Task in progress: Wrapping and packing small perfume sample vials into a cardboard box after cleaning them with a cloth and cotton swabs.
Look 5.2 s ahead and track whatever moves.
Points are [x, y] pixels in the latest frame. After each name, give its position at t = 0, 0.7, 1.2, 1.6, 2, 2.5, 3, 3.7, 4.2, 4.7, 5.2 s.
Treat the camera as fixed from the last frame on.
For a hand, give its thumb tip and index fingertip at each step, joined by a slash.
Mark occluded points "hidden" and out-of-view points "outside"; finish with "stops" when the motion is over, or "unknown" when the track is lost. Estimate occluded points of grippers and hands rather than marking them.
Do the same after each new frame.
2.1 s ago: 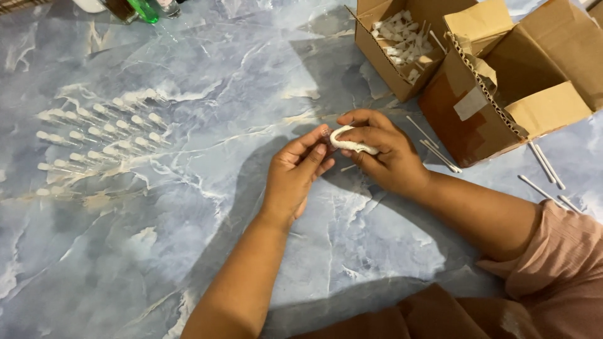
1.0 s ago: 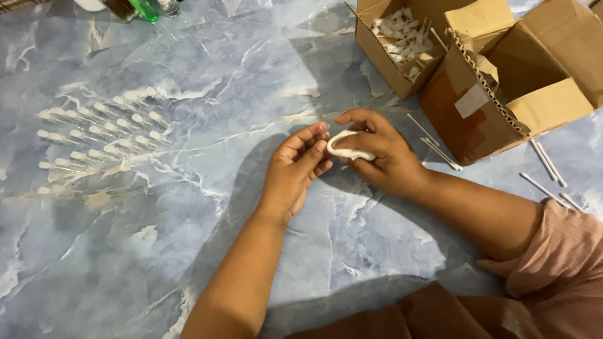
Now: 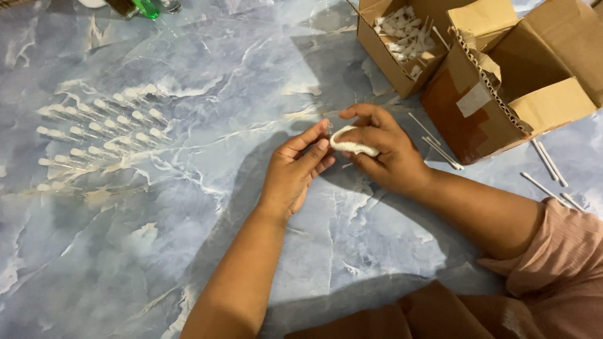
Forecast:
left hand: [326, 140]/[325, 121] [326, 142]/[322, 123] [336, 149]/[327, 126] [326, 139]/[328, 120] [325, 139]/[320, 124] [338, 146]/[329, 130] [337, 146]/[327, 120] [335, 146]/[324, 122] [330, 141]/[325, 123] [319, 135]/[319, 123] [323, 137]/[322, 122]

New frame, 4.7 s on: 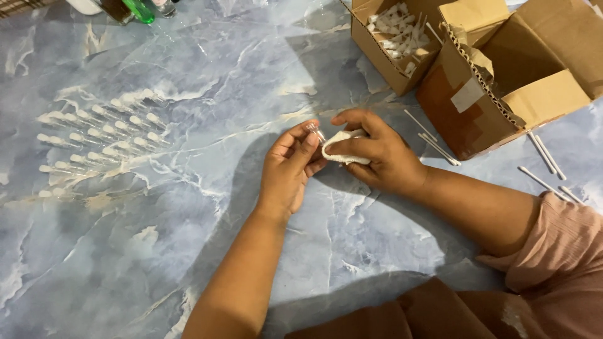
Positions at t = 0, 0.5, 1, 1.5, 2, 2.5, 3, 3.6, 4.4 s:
cream cloth: [344, 150] [344, 151] [347, 144] [349, 141] [348, 148] [352, 142] [349, 147] [347, 147] [335, 220]
left hand: [314, 135]/[314, 123] [318, 138]/[316, 122] [320, 139]/[329, 120] [330, 150]/[327, 123] [326, 147]/[317, 128] [323, 141]/[322, 128] [330, 151]/[318, 128] [319, 143]/[313, 124] [324, 142]/[312, 122]
right hand: [340, 155]/[328, 149] [339, 156]/[325, 149] [345, 147]/[331, 139] [341, 146]/[335, 133] [338, 153]/[333, 142] [344, 145]/[339, 136] [343, 150]/[334, 142] [343, 153]/[331, 144] [334, 250]/[311, 224]

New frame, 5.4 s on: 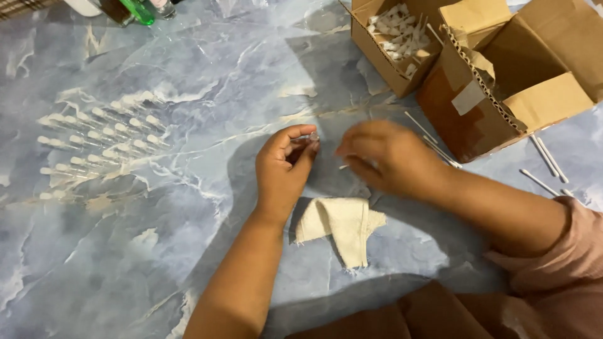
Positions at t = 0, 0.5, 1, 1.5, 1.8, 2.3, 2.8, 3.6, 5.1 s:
small clear glass vial: [310, 140] [310, 138] [310, 139] [314, 149] [316, 144] [318, 146] [313, 146] [319, 140] [323, 144]
white cotton swab: [345, 167] [360, 162] [350, 139] [340, 144] [336, 138] [339, 145] [338, 148] [339, 139] [343, 144]
left hand: [316, 143]/[313, 127] [315, 143]/[312, 128] [316, 145]/[314, 129] [323, 153]/[331, 137] [324, 153]/[326, 131] [323, 152]/[327, 131] [323, 151]/[327, 130] [322, 142]/[325, 126] [328, 148]/[328, 129]
right hand: [344, 162]/[341, 155] [363, 153]/[366, 151] [355, 146]/[365, 139] [357, 139]/[362, 142] [352, 132]/[348, 127] [347, 144]/[349, 143] [348, 148]/[348, 146] [347, 142]/[347, 138] [348, 144]/[351, 142]

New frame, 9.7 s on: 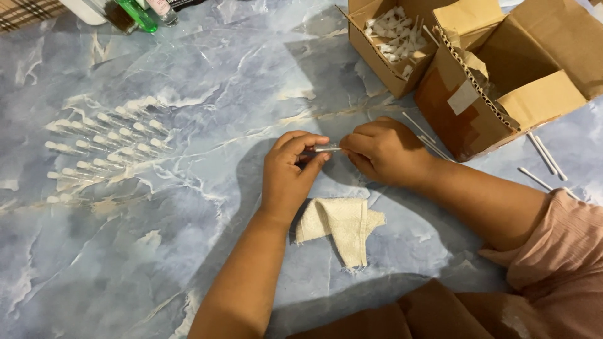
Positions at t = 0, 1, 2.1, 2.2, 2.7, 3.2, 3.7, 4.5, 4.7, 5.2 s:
small clear glass vial: [319, 149] [302, 135] [312, 143] [314, 143] [308, 140] stops
white cotton swab: [335, 149] [344, 165] [342, 177] stops
left hand: [328, 153]/[326, 140] [304, 135]/[305, 126] [319, 144]/[318, 132] [323, 144]/[320, 132] [317, 149]/[312, 133] [318, 159]/[306, 119] [330, 136]/[327, 96] [376, 46]/[384, 52] [397, 60]/[394, 38] [378, 47]/[376, 54]
right hand: [346, 149]/[347, 149] [349, 167]/[355, 165] [342, 162]/[331, 146] [341, 163]/[333, 149] [343, 164]/[334, 148] [344, 163]/[335, 150] [376, 144]/[368, 132] [421, 9]/[418, 23] [397, 23]/[394, 30] [402, 31]/[399, 35]

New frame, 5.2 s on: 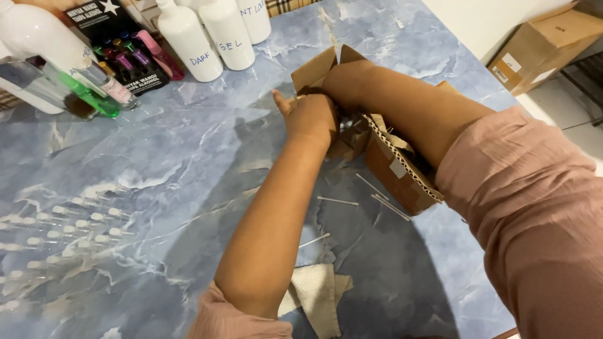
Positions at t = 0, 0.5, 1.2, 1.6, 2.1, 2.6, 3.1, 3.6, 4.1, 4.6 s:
white cotton swab: [313, 241] [313, 241] [308, 235] [309, 222] [297, 239] [299, 238] [299, 239] [299, 242] [301, 244] [316, 238]
white vial stopper with thin wand: hidden hidden [263, 246] [273, 239] [266, 243] [273, 247] [273, 248] [274, 248] [275, 247] [261, 243]
left hand: [327, 119]/[327, 124] [303, 93]/[309, 62] [270, 257]/[261, 236] [276, 248]/[270, 227] [270, 247]/[268, 237] [283, 252]/[278, 243] [284, 253]/[277, 243] [282, 252]/[276, 241] [282, 253]/[277, 241] [265, 248]/[262, 235]
right hand: [345, 107]/[343, 109] [322, 65]/[322, 68] [311, 249]/[305, 238] [312, 227]/[310, 225] [302, 246]/[299, 246] [305, 246]/[302, 243] [305, 246]/[302, 243] [304, 249]/[302, 245] [304, 252]/[302, 248] [310, 248]/[310, 236]

